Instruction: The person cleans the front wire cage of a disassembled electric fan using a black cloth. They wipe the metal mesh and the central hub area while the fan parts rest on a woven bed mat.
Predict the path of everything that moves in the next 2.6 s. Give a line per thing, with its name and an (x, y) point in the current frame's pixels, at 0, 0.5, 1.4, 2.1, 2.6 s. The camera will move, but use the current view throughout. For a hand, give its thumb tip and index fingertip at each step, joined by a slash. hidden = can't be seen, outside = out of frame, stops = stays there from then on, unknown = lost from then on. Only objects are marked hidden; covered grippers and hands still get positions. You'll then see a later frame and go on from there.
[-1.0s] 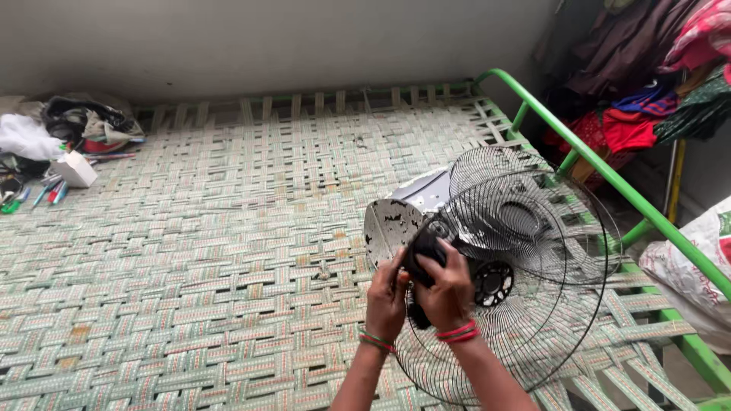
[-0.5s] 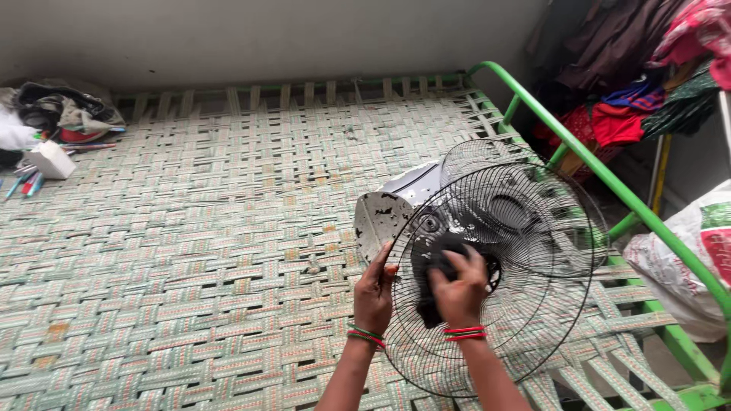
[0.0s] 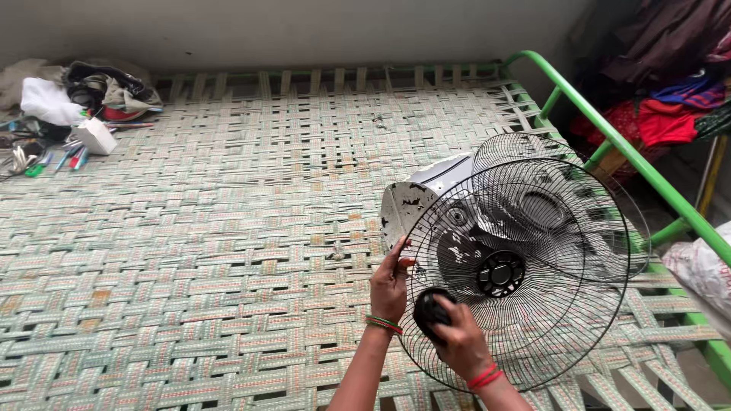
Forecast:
black cloth: (432, 312) (452, 243) (440, 261) (415, 296) (418, 319)
black wire fan cage: (504, 274) (500, 271) (501, 276) (484, 275) (470, 286)
left hand: (405, 262)/(402, 238) (402, 261)/(399, 238) (402, 269)/(399, 245) (382, 272)/(379, 252) (425, 323)/(417, 297)
right hand: (432, 336)/(430, 325) (438, 248)/(454, 237) (438, 283)/(436, 263) (423, 316)/(414, 301) (407, 330)/(411, 302)

